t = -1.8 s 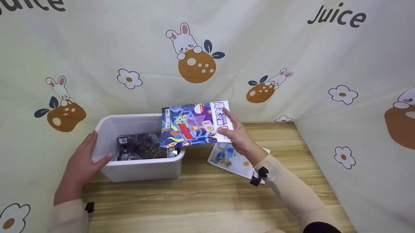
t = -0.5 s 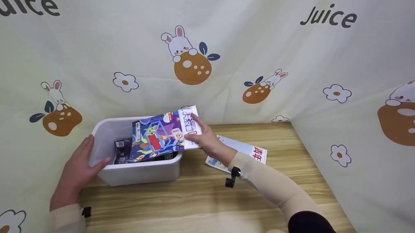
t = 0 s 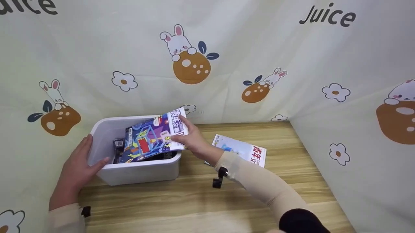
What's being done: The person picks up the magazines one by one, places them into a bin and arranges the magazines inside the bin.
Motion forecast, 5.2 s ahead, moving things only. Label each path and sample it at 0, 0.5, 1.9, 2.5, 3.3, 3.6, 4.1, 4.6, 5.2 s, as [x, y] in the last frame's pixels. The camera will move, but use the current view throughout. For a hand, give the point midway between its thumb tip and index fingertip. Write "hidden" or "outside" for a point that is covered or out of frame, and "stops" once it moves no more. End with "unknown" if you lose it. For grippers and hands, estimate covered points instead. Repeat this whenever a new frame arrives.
purple illustrated magazine: [154, 136] [146, 138] [138, 144] [138, 146] [144, 152] stops
white magazine with red title: [240, 151] [240, 151] [240, 151] [240, 151] [240, 151] [240, 151] [235, 159] stops
right hand: [173, 129] [162, 130] [148, 140] [148, 139] [206, 143] [242, 146] [257, 151] [252, 158] [250, 160]

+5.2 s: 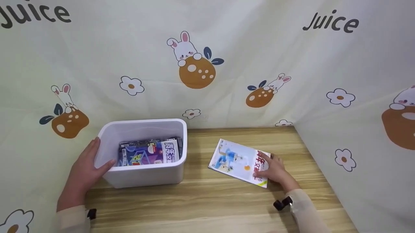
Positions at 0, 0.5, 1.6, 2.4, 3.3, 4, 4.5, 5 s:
white magazine with red title: [239, 162] [239, 163] [238, 164] [238, 160] [235, 150] [233, 139] [229, 132] [217, 130]
right hand: [254, 165] [253, 165] [253, 163] [253, 157] [252, 149] [251, 137] [247, 130] [236, 125]

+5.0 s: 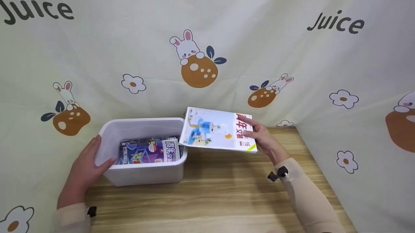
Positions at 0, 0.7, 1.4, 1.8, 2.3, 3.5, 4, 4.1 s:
white magazine with red title: [219, 129] [193, 132] [171, 133] [163, 136] [154, 139] [140, 142] stops
right hand: [237, 125] [212, 124] [191, 124] [182, 125] [168, 128] [151, 133] stops

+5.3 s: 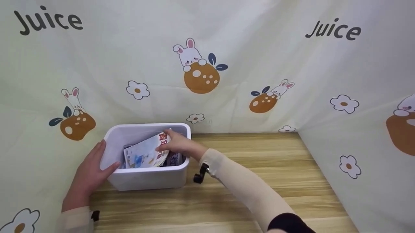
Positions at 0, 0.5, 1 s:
right hand: [157, 143] [159, 151] [183, 144]

